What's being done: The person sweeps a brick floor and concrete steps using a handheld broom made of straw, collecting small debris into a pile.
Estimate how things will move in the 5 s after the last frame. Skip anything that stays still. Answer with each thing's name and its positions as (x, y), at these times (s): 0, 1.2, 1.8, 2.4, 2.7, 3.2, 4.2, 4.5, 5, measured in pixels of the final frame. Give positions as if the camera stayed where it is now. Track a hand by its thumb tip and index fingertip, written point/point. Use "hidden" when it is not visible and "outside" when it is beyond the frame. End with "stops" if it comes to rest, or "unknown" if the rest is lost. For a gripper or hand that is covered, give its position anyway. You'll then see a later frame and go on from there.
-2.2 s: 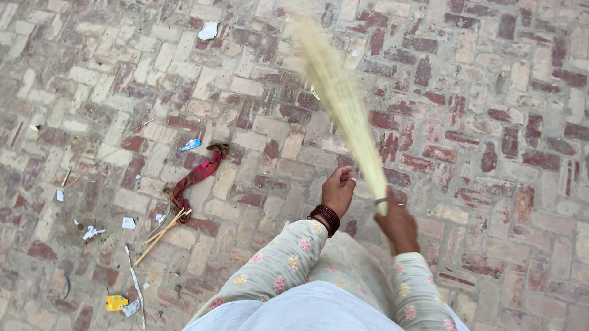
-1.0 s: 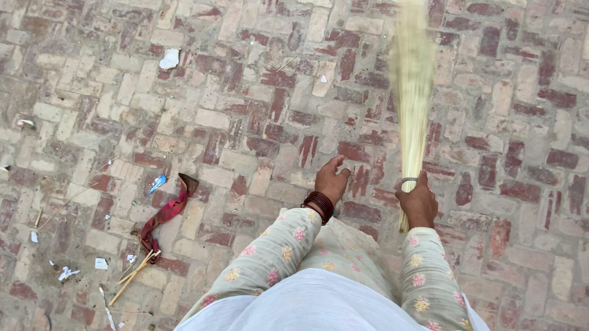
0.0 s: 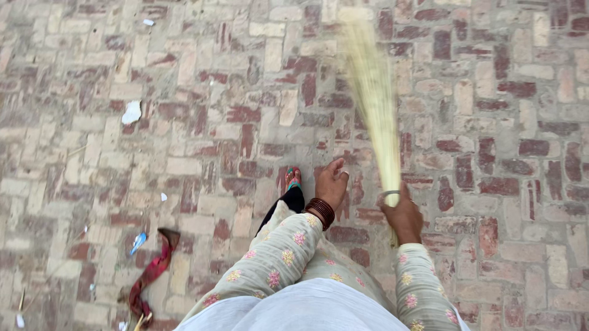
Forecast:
straw broom: (379, 120) (416, 38) outside outside outside outside outside outside outside
left hand: (345, 174)/(340, 160) (351, 59)/(350, 53) outside outside outside outside outside outside outside
right hand: (379, 208)/(402, 181) (398, 115)/(423, 105) (411, 54)/(409, 35) (491, 16)/outside (470, 24)/(480, 12) outside outside outside outside

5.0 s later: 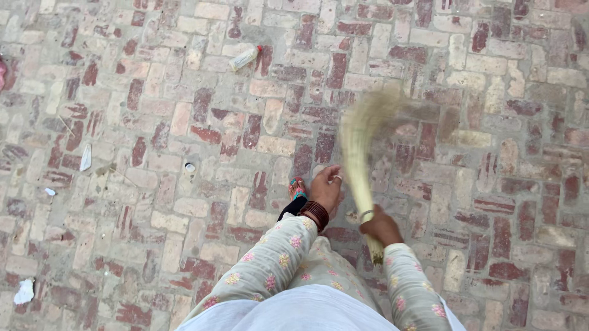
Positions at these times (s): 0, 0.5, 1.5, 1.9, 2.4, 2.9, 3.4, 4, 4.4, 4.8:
straw broom: (357, 161) (329, 82) (342, 29) outside (382, 9) outside outside outside outside outside
small plastic bottle with red cap: (245, 58) (245, 58) (245, 58) (245, 58) (245, 58) (245, 58) (245, 58) outside (168, 74) (168, 74)
left hand: (339, 178)/(338, 167) (342, 116)/(342, 106) (397, 43)/(394, 38) (424, 28)/(422, 25) (416, 21)/(411, 18) outside outside outside outside outside
right hand: (363, 229)/(374, 206) (356, 164)/(366, 150) (417, 83)/(416, 62) (504, 58)/(527, 45) (449, 47)/(442, 40) (473, 1)/outside outside outside outside outside

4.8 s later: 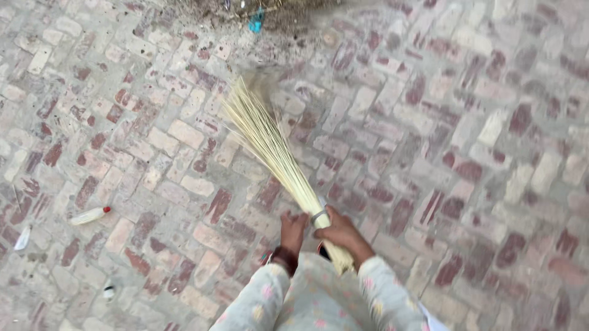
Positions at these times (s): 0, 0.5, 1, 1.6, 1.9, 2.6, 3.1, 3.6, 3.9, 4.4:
straw broom: (283, 167) (357, 133) (319, 142) (371, 101) (325, 87) (293, 20) (279, 53) (282, 5) outside outside
left hand: (306, 213)/(295, 208) (362, 186)/(360, 175) (342, 173)/(345, 177) (366, 140)/(371, 148) (329, 114)/(339, 122) (309, 62)/(311, 66) (292, 73)/(297, 78) (305, 29)/(307, 35) (388, 30)/(392, 31) (311, 13)/(309, 20)
right hand: (317, 235)/(321, 211) (372, 179)/(387, 163) (390, 167)/(396, 157) (391, 140)/(396, 132) (379, 115)/(385, 110) (328, 45)/(336, 40) (334, 28)/(341, 11) (343, 1)/outside outside outside

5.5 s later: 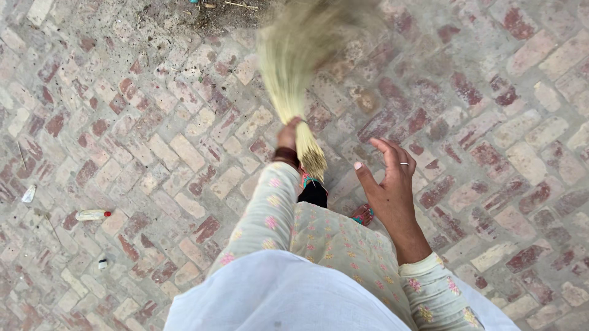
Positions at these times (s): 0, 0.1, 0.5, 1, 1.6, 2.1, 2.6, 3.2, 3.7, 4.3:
straw broom: (287, 87) (249, 77) (247, 74) (332, 105) (188, 83) (230, 113) (162, 97) (171, 162) (242, 100) (153, 149)
left hand: (298, 118)/(303, 120) (269, 101)/(275, 102) (262, 110)/(267, 108) (324, 148)/(325, 154) (204, 109)/(214, 111) (237, 152)/(248, 153) (178, 135)/(196, 139) (204, 196)/(211, 195) (242, 173)/(252, 171) (190, 168)/(196, 167)
right hand: (357, 167)/(372, 143) (344, 157)/(359, 133) (296, 132)/(310, 105) (270, 135)/(278, 107) (255, 129)/(254, 100) (245, 133)/(236, 105) (249, 132)/(237, 106) (234, 139)/(222, 114) (222, 136)/(206, 108) (234, 132)/(222, 104)

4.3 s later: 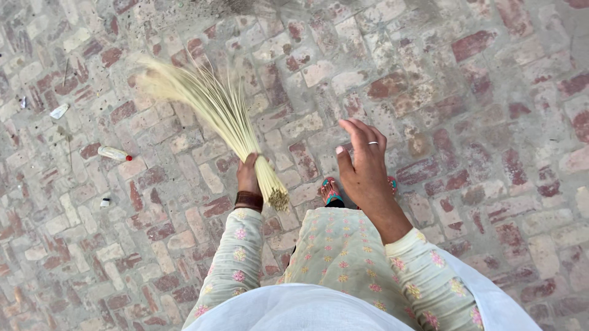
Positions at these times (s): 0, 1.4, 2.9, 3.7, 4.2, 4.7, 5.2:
straw broom: (228, 124) (424, 88) (383, 90) (500, 55) outside outside outside
pile of dirt and debris: (230, 6) (230, 6) (230, 6) (230, 6) (230, 6) (230, 6) outside
left hand: (255, 155)/(259, 154) (386, 137)/(389, 135) (384, 137)/(376, 121) (375, 76)/(369, 68) (385, 24)/(378, 15) (416, 15)/(410, 6) outside
right hand: (342, 149)/(344, 120) (449, 129)/(473, 108) (383, 165)/(384, 159) (418, 96)/(436, 98) (393, 73)/(391, 47) (464, 34)/(486, 16) (429, 47)/(434, 6)

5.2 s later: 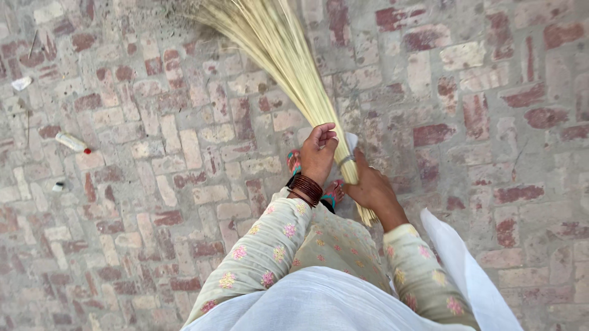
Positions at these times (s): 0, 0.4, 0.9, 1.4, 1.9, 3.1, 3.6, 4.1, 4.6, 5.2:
straw broom: (304, 87) (494, 67) (301, 11) outside outside outside outside outside outside outside
pile of dirt and debris: (189, 11) outside stops
left hand: (335, 139)/(333, 126) (376, 103)/(378, 90) (343, 46)/(344, 34) (359, 5)/outside outside outside outside outside outside outside
right hand: (346, 189)/(363, 148) (426, 163)/(470, 144) (353, 113)/(363, 78) (435, 95)/(487, 55) (437, 42)/(443, 6) outside outside outside outside outside

